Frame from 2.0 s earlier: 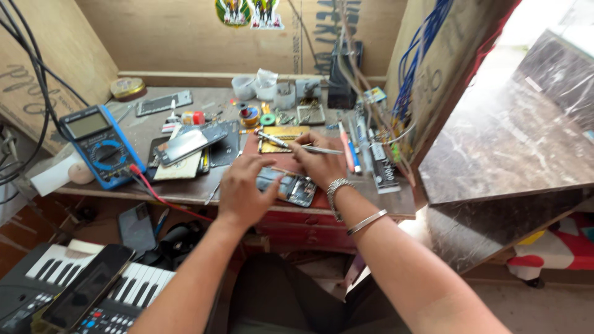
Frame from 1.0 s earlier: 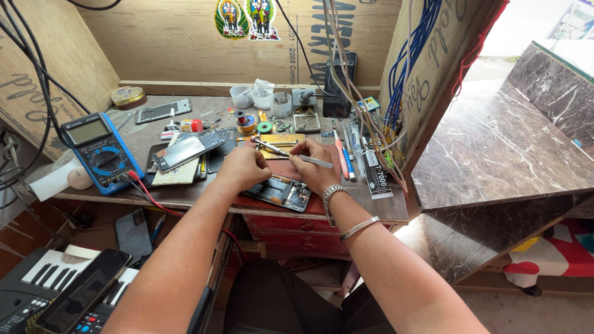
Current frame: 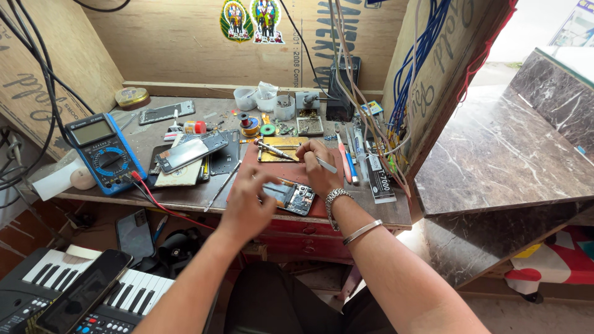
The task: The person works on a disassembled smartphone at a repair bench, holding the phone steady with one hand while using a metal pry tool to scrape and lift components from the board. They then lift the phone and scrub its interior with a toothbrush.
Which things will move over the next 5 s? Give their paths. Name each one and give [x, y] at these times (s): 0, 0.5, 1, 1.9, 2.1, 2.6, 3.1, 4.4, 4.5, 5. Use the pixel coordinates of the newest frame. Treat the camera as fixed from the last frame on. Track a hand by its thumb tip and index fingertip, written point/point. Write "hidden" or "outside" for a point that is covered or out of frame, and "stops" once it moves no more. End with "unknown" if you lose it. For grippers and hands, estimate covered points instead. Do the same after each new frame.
slim metal tweezers (pry tool): [323, 163] [330, 164] [341, 163] [325, 171] [324, 168] [322, 166] [322, 166] [322, 165] [321, 166] [325, 163]
left hand: [266, 196]/[275, 183] [301, 242]/[315, 238] [291, 209]/[284, 181] [298, 216]/[289, 192] stops
right hand: [308, 153]/[301, 156] [310, 147]/[302, 154] [327, 137]/[310, 152] [296, 177]/[299, 175] [297, 176]/[299, 174] [293, 175]/[298, 175] [291, 173]/[296, 175] [291, 173]/[296, 170] [290, 174]/[294, 172] [297, 167]/[303, 164]

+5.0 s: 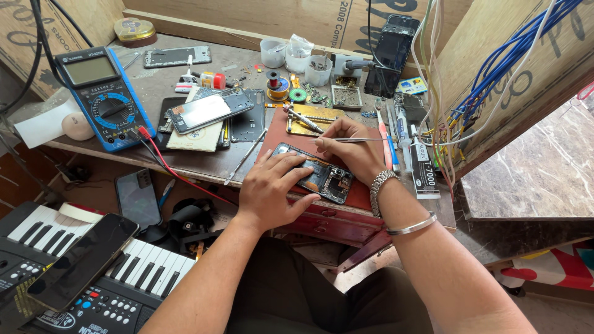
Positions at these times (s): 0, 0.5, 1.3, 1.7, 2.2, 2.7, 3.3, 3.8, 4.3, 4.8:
slim metal tweezers (pry tool): [350, 140] [345, 143] [339, 141] [341, 139] [338, 140] [332, 139] [329, 138] [338, 141] [348, 143] [350, 133]
opened smartphone with exposed board: [313, 173] [312, 173] [311, 173] [312, 173] [311, 173] [307, 174] [300, 172] [298, 171] [301, 172] [306, 173]
left hand: [317, 197]/[309, 170] [317, 197]/[309, 170] [317, 196]/[309, 170] [316, 196]/[308, 170] [315, 196]/[308, 171] [312, 195]/[305, 170] [303, 194]/[298, 169] [301, 193]/[296, 168] [303, 194]/[298, 169] [309, 194]/[302, 168]
right hand: [319, 141]/[324, 139] [312, 149]/[317, 148] [307, 147]/[312, 149] [307, 146]/[313, 149] [305, 146]/[309, 149] [301, 145]/[305, 147] [298, 139]/[302, 140] [315, 133]/[319, 133] [328, 129]/[320, 127] [326, 111]/[324, 125]

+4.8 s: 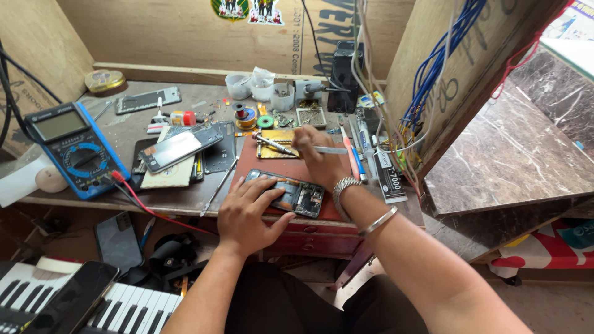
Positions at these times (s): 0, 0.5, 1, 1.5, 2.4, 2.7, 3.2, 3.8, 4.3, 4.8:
slim metal tweezers (pry tool): [323, 149] [324, 153] [319, 166] [315, 165] [314, 163] [319, 160] [317, 162] [310, 160] stops
right hand: [297, 132]/[297, 145] [296, 158]/[298, 153] [290, 175]/[293, 172] [287, 174]/[289, 174] [285, 173]/[287, 173] [286, 171]/[291, 172] [285, 173]/[288, 173] [281, 173]/[282, 173] stops

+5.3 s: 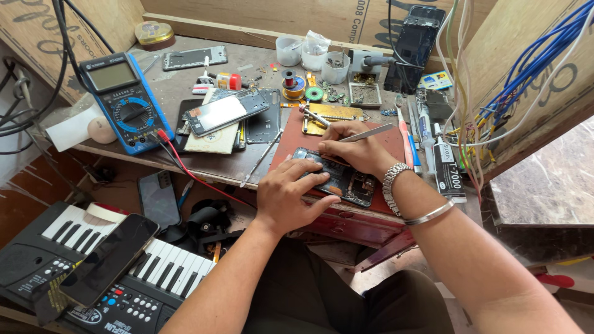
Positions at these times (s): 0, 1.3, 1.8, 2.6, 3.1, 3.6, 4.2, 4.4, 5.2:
slim metal tweezers (pry tool): [358, 136] [370, 133] [360, 136] [358, 135] [357, 136] [356, 137] [353, 138] [355, 137] [350, 138]
right hand: [319, 146]/[323, 150] [330, 141]/[338, 136] [325, 150]/[327, 146] [324, 149]/[327, 148] [322, 150]/[326, 148] [321, 149]/[325, 148] stops

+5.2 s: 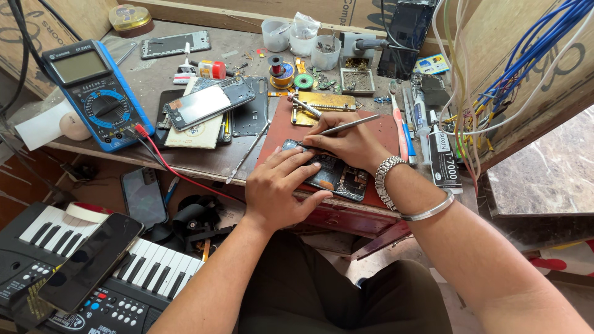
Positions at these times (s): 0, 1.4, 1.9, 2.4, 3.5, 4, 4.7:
slim metal tweezers (pry tool): [343, 127] [344, 121] [337, 118] [368, 113] [346, 108] [353, 108] [356, 107]
opened smartphone with exposed board: [323, 170] [325, 170] [325, 169] [325, 171] [311, 168] stops
left hand: [329, 191]/[316, 166] [330, 190]/[317, 166] [331, 190]/[317, 165] [324, 192]/[312, 167] [280, 141]/[278, 137] stops
right hand: [309, 141]/[314, 140] [309, 139]/[316, 140] [301, 138]/[307, 139] [325, 113]/[332, 108] [331, 99]/[332, 96] [332, 96]/[329, 94] [335, 92]/[332, 93]

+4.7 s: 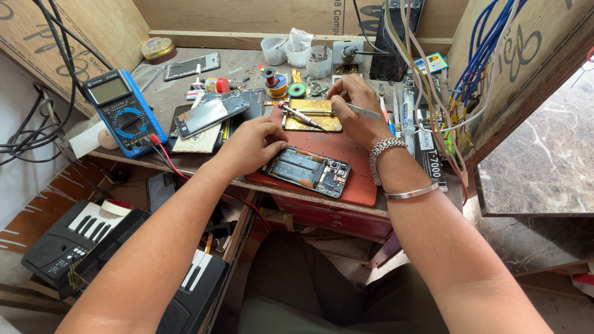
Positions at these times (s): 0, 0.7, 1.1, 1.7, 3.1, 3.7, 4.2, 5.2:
slim metal tweezers (pry tool): [358, 110] [362, 111] [374, 110] [356, 136] [358, 143] [354, 136] [339, 134] [311, 136]
opened smartphone with exposed board: [307, 171] [310, 170] [310, 170] [322, 174] [321, 174] [320, 176] [313, 178] [305, 177]
left hand: [283, 147]/[282, 142] [273, 126]/[269, 129] [286, 185]/[277, 173] [301, 189]/[292, 175] [302, 189]/[291, 178] [299, 189]/[290, 179] [291, 192]/[283, 180] [279, 177]/[272, 175]
right hand: [336, 98]/[333, 99] [335, 97]/[332, 99] [340, 84]/[334, 97] [320, 143]/[322, 138] [324, 156]/[327, 151] [321, 156]/[326, 150] [308, 157]/[312, 153] [294, 156]/[297, 151]

